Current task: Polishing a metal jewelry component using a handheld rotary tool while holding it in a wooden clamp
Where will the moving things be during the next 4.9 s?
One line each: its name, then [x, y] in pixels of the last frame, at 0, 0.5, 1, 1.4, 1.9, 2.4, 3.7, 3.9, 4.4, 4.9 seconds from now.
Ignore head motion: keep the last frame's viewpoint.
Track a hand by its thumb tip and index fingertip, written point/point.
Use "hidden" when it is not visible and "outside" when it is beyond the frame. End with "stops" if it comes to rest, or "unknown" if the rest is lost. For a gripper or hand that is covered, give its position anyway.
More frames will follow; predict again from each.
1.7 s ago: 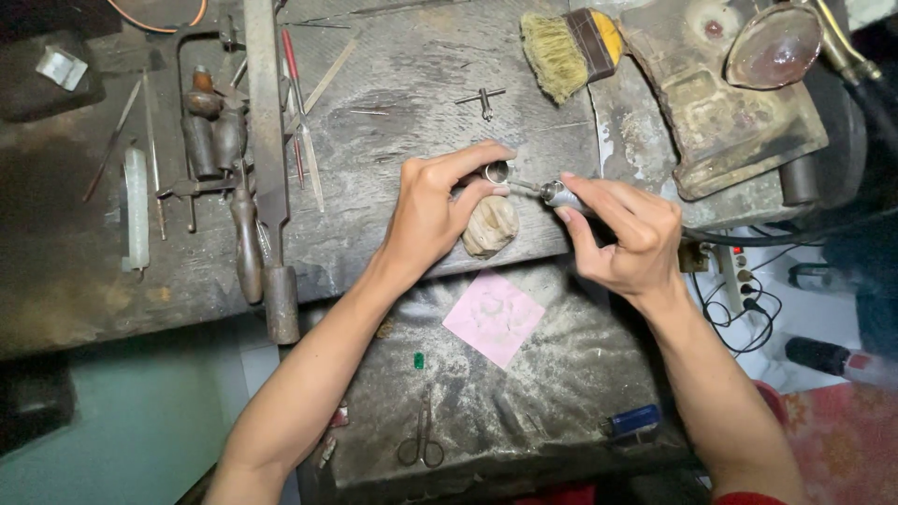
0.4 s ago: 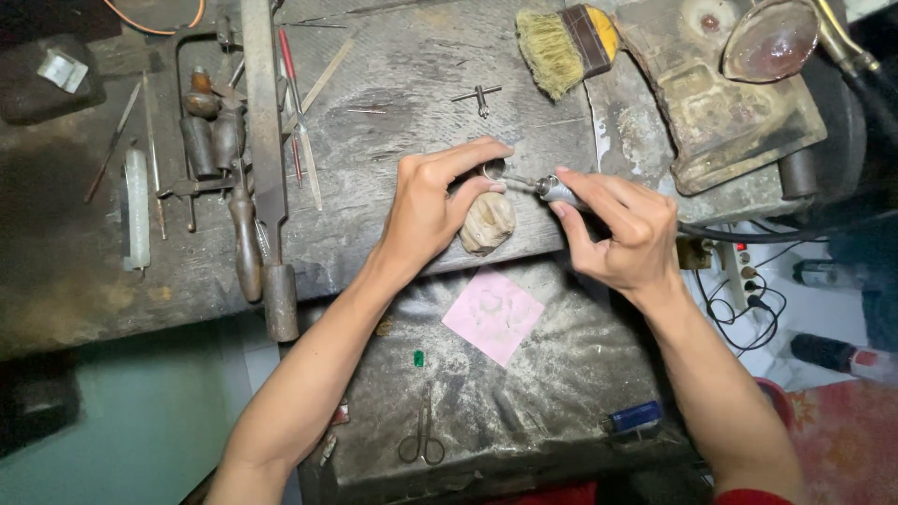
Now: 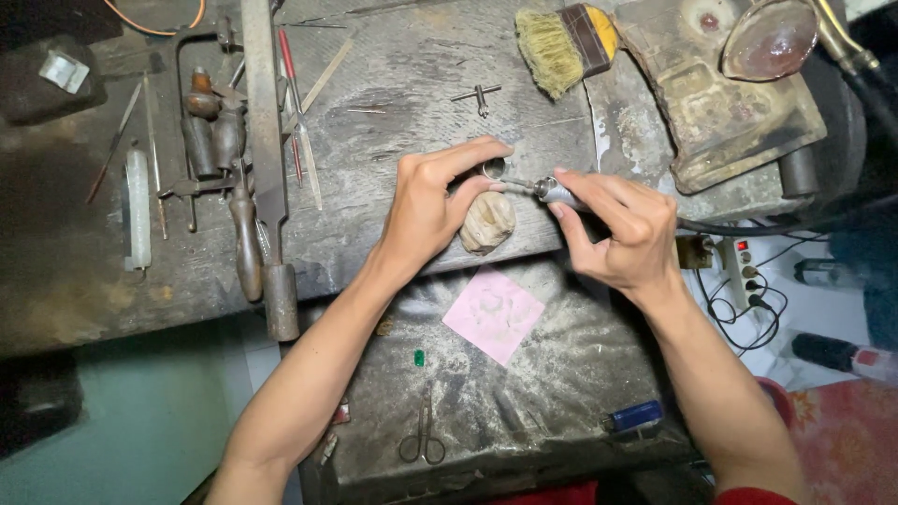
silver metal ring: [492, 168] [493, 168] [493, 168] [493, 168] [490, 164] [475, 165] [484, 161] [484, 161] [495, 164] [495, 167]
left hand: [502, 179]/[508, 152] [505, 179]/[513, 153] [507, 180]/[515, 153] [505, 178]/[515, 153] [500, 180]/[505, 148] [497, 179]/[468, 145] [491, 181]/[491, 140] [496, 181]/[496, 141] [504, 182]/[509, 150] [501, 184]/[512, 154]

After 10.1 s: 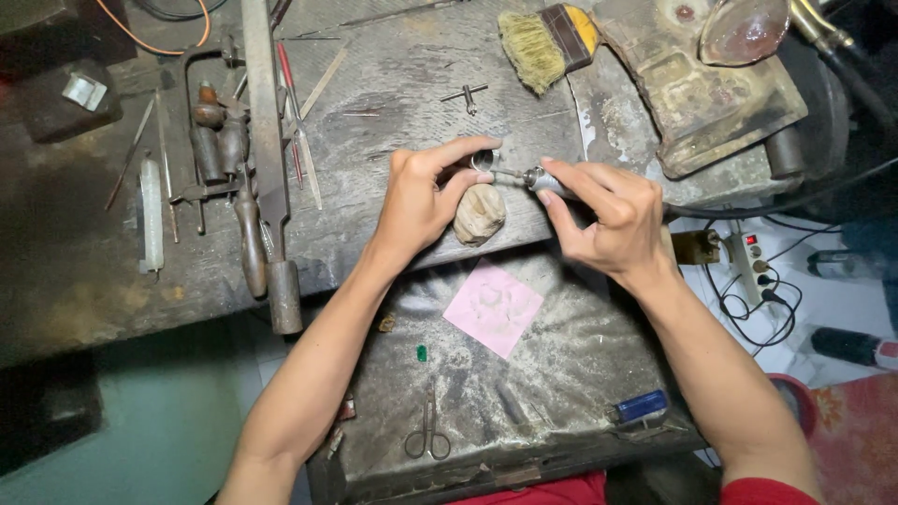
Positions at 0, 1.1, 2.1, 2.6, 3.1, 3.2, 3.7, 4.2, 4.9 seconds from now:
left hand: [490, 174]/[496, 145] [490, 175]/[499, 144] [489, 173]/[501, 145] [490, 173]/[501, 143] [487, 174]/[496, 146] [488, 174]/[497, 146] [487, 173]/[497, 145] [485, 170]/[467, 135] [487, 176]/[485, 138]

